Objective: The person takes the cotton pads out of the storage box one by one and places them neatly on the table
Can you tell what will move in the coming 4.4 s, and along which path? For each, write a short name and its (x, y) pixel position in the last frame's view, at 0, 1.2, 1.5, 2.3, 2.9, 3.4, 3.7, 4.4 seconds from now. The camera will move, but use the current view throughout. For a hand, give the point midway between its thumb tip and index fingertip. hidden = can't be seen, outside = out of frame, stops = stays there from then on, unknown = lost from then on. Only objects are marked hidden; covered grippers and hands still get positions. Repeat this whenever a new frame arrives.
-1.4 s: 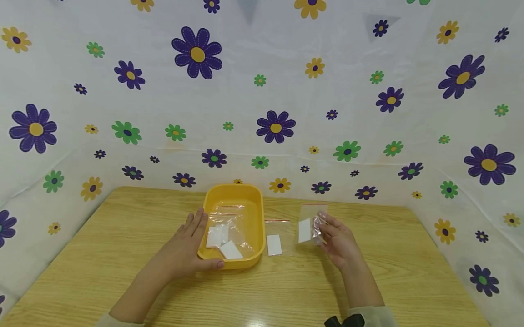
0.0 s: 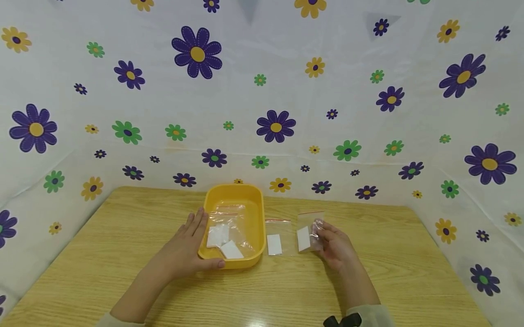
right hand: (305, 221) (307, 224) (310, 224) (312, 224) (304, 221) (290, 220) (283, 218) (260, 208)

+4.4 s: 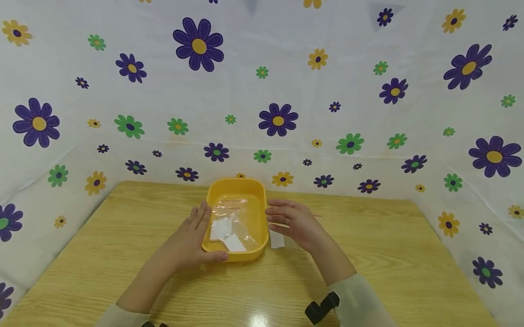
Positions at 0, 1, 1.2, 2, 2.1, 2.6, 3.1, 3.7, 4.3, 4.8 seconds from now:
clear zip bag with white cotton pad: (238, 235) (238, 235) (238, 235) (238, 235) (235, 237) (235, 236) (237, 231) (238, 224) (244, 222) (252, 224)
right hand: (262, 202) (235, 200) (231, 204) (231, 204) (230, 205) (227, 216) (229, 218) (234, 210) (242, 209) (251, 211)

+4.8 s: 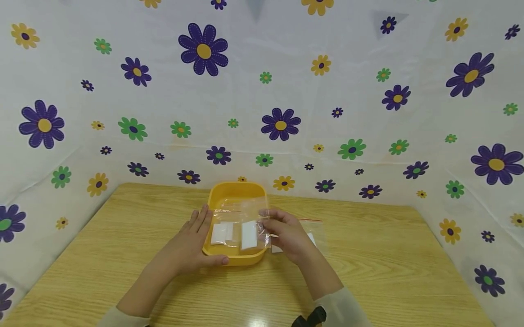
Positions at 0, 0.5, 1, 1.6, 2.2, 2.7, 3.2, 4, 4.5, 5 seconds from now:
clear zip bag with white cotton pad: (254, 227) (264, 225) (269, 226) (277, 224) (291, 222) (300, 220) (306, 219) (313, 220) (318, 220) (325, 221)
right hand: (253, 214) (263, 212) (267, 214) (274, 213) (287, 210) (296, 208) (301, 207) (307, 207) (311, 207) (317, 208)

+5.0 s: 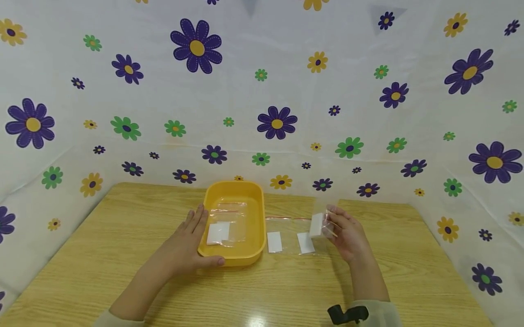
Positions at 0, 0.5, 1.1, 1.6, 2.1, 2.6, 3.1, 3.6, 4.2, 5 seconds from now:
clear zip bag with white cotton pad: (323, 221) (329, 221) (334, 222) (339, 224) (341, 226) (341, 228) (340, 230) (340, 232) stops
right hand: (314, 207) (321, 208) (326, 209) (332, 209) (333, 211) (333, 212) (332, 215) (334, 217) (335, 219) (337, 221)

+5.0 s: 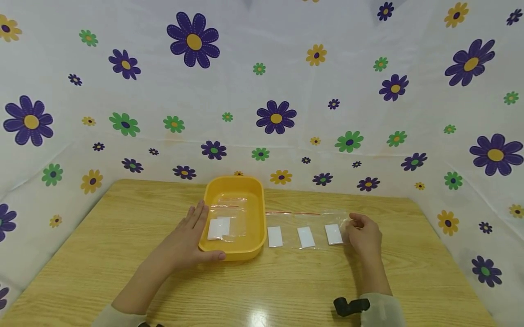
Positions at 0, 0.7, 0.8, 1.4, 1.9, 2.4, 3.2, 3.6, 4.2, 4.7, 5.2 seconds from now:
right hand: (337, 216) (341, 215) (340, 214) (317, 200) (307, 198) (293, 201) (264, 201) (251, 201) (236, 202) (227, 203) (230, 203)

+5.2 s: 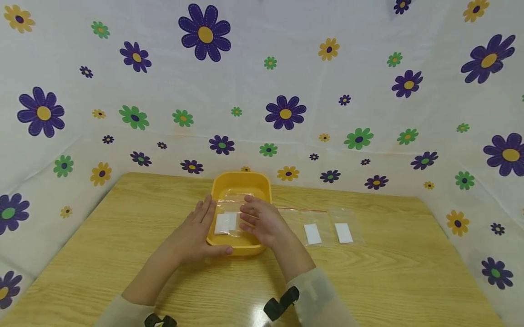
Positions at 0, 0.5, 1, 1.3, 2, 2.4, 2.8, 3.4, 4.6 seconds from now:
right hand: (237, 198) (238, 198) (238, 198) (238, 197) (229, 202) (226, 204) stops

